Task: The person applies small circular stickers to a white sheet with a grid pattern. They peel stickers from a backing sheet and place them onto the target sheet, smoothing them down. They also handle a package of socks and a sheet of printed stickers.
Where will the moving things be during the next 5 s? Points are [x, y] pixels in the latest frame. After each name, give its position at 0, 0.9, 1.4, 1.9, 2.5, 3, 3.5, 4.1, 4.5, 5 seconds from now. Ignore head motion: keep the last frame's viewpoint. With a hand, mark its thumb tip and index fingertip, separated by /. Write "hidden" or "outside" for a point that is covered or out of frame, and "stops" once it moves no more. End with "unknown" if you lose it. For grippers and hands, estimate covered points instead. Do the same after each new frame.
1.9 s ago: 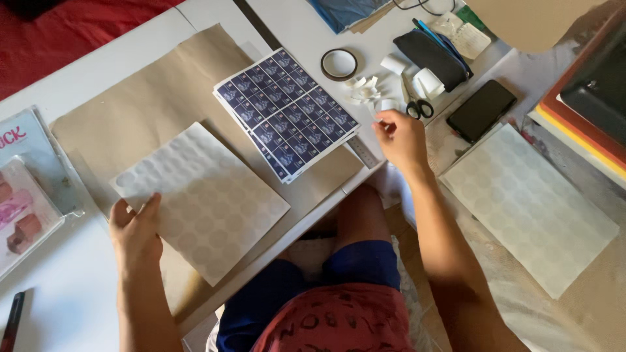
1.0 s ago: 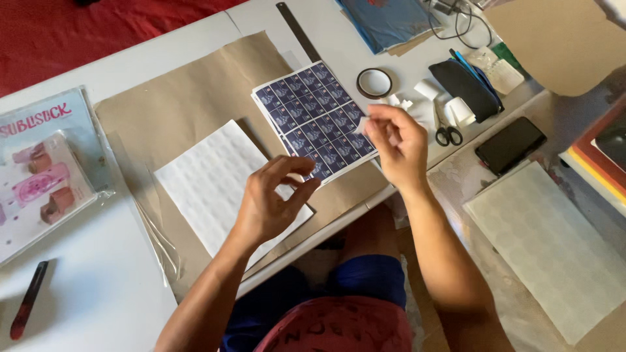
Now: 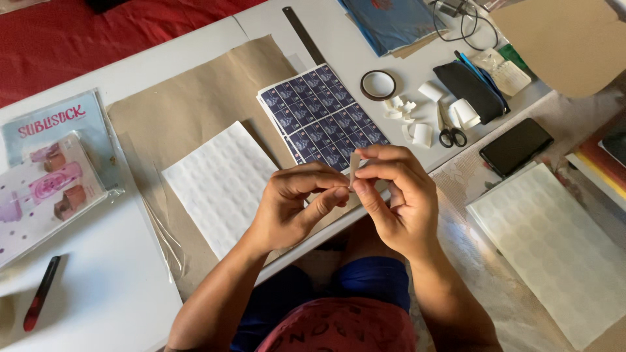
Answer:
white sheet with circle grid: [223, 186] [223, 186] [223, 186] [223, 186] [248, 199] [250, 209] [256, 216] [237, 191] [228, 187] [227, 182]
small white tape strip: [353, 169] [347, 176] [315, 182] [287, 178] [304, 202] [304, 229] [316, 238] [329, 172] [307, 145] [312, 143]
left hand: [345, 191]/[353, 190] [279, 202]/[283, 204] outside [142, 261]/[131, 256] [236, 184]/[206, 145] [242, 188]/[212, 154] [252, 193]/[221, 158] [287, 180]/[293, 153] [269, 155]/[267, 141] [270, 143]/[265, 128]
right hand: [359, 178]/[359, 171] [358, 165]/[354, 164] [323, 172]/[319, 169] [289, 183]/[289, 180] [308, 199]/[301, 201] [308, 223]/[308, 222] [321, 232]/[309, 226] [334, 161]/[313, 150] [314, 136]/[302, 124] [317, 144]/[308, 124]

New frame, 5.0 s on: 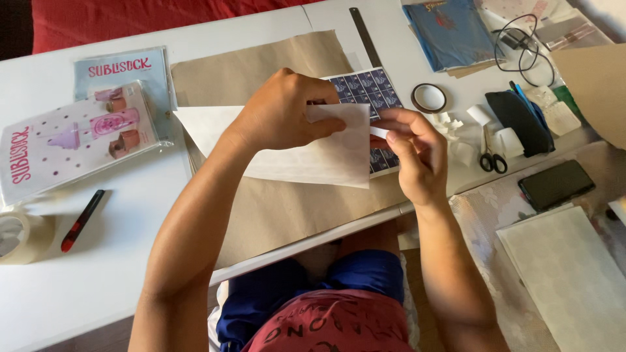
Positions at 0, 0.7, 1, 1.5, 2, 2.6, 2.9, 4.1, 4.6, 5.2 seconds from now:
white sheet with circle grid: [291, 152] [294, 154] [302, 157] [303, 158] [309, 152] [343, 142] [352, 142] [456, 133] [471, 150] [446, 183]
left hand: [338, 124]/[337, 109] [353, 126]/[357, 114] [360, 130]/[366, 114] [364, 138]/[366, 117] [342, 136]/[340, 116] [266, 119]/[269, 100] [260, 105]/[261, 89] [362, 148]/[379, 109] [415, 126]/[408, 95] [418, 127]/[412, 111]
right hand: [386, 133]/[378, 113] [371, 141]/[377, 130] [377, 134]/[394, 129] [368, 130]/[380, 138] [371, 133]/[380, 146] [437, 116]/[431, 126] [453, 123]/[445, 124] [496, 203]/[500, 195] [467, 247]/[475, 242] [497, 249]/[506, 233]

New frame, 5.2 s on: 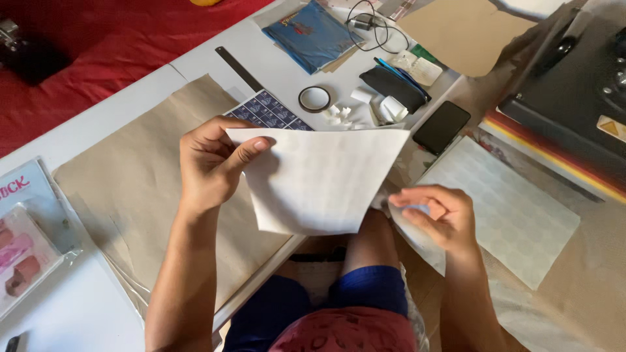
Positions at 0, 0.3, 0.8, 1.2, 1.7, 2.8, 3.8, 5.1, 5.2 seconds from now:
white sheet with circle grid: [318, 178] [295, 179] [240, 195] [200, 234] [209, 252] [197, 249] stops
small white tape strip: hidden hidden hidden hidden [332, 120] [294, 191] [282, 203] [241, 187] [246, 189]
left hand: [270, 142]/[258, 132] [246, 150]/[236, 141] [171, 163]/[161, 159] [129, 193]/[112, 218] [145, 226]/[117, 224] [282, 204]/[291, 201] [281, 207]/[286, 203] outside outside
right hand: [401, 208]/[401, 192] [353, 151]/[366, 118] [308, 155]/[311, 137] [304, 172]/[304, 162] [334, 128]/[333, 116] [305, 186]/[300, 192] [286, 210]/[287, 201] [244, 186]/[244, 183] [245, 183]/[249, 176]

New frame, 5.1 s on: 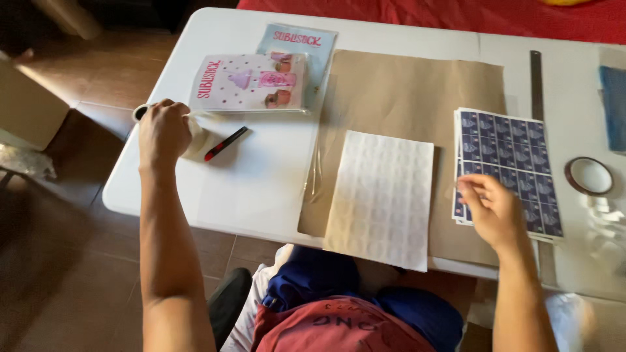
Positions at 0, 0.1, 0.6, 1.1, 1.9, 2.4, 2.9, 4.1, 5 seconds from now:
white sheet with circle grid: [381, 198] [381, 198] [382, 202] [375, 211] [378, 226] [417, 218] [434, 218] [459, 219] [459, 229]
small white tape strip: [456, 184] [449, 186] [442, 157] [425, 177] [428, 210] [503, 193] [507, 169] hidden hidden
left hand: [179, 118]/[187, 112] [257, 116]/[259, 109] [397, 173]/[401, 133] [395, 178]/[400, 145] [408, 198]/[409, 161] [428, 172]/[425, 163] [445, 174]/[454, 171] [471, 170]/[469, 169] [489, 186]/[480, 181]
right hand: [462, 186]/[459, 182] [458, 182]/[461, 179] [445, 151]/[432, 158] [428, 179]/[423, 186] [433, 210]/[418, 202] [513, 190]/[504, 183] [528, 167]/[522, 158] [534, 184]/[508, 180] [495, 188]/[504, 197]

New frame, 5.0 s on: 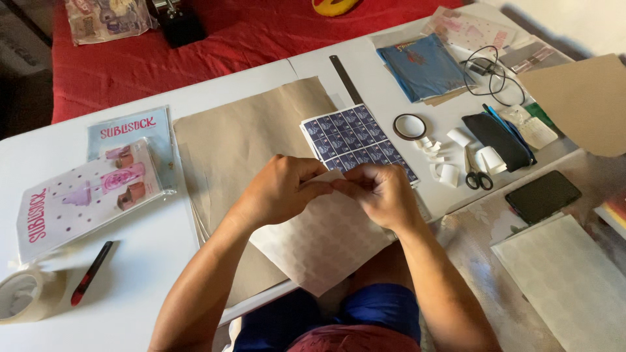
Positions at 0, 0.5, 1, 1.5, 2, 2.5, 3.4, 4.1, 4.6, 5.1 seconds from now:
white sheet with circle grid: [321, 235] [323, 237] [338, 227] [410, 225] [499, 254] [540, 281] [567, 305] [595, 296] [617, 310] [599, 298]
left hand: [329, 185]/[323, 183] [330, 191]/[328, 190] [350, 210]/[342, 167] [368, 202]/[365, 195] [471, 203]/[466, 202] [526, 228]/[523, 226] [496, 277]/[487, 286] [515, 276]/[508, 280] [518, 276]/[516, 282] [523, 271]/[519, 275]
right hand: [332, 185]/[342, 187] [349, 183]/[355, 197] [379, 185]/[389, 201] [480, 204]/[482, 222] [622, 291]/[587, 293] outside [625, 306]/outside [550, 334]/[565, 298] [587, 337]/[582, 315] [570, 332]/[569, 312]

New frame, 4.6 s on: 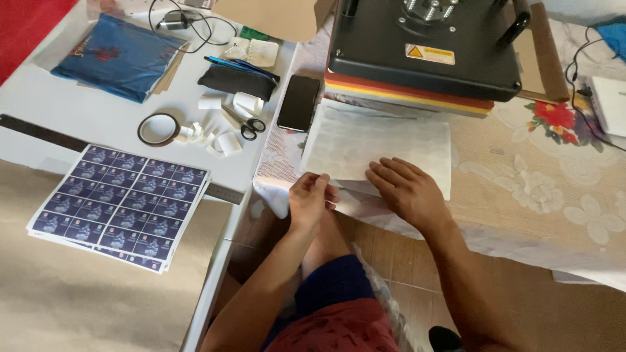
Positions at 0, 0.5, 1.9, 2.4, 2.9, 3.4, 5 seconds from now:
white sheet with circle grid: [379, 149] [369, 147] [365, 154] [364, 152] [363, 154] [363, 152] [247, 223]
stack of navy printed sticker sheets: [120, 206] [120, 206] [120, 206] [120, 206] [120, 206] [120, 206] [94, 244]
left hand: [326, 177]/[329, 181] [325, 171]/[327, 175] [362, 209]/[356, 193] [341, 207]/[333, 184] [327, 198]/[313, 173] [323, 205]/[308, 175] [54, 288]/[52, 283]
right hand: [379, 183]/[365, 173] [376, 182]/[365, 172] [356, 141]/[369, 110] [355, 140]/[364, 111] [354, 138]/[361, 109] [351, 132]/[359, 116] [57, 298]/[79, 307]

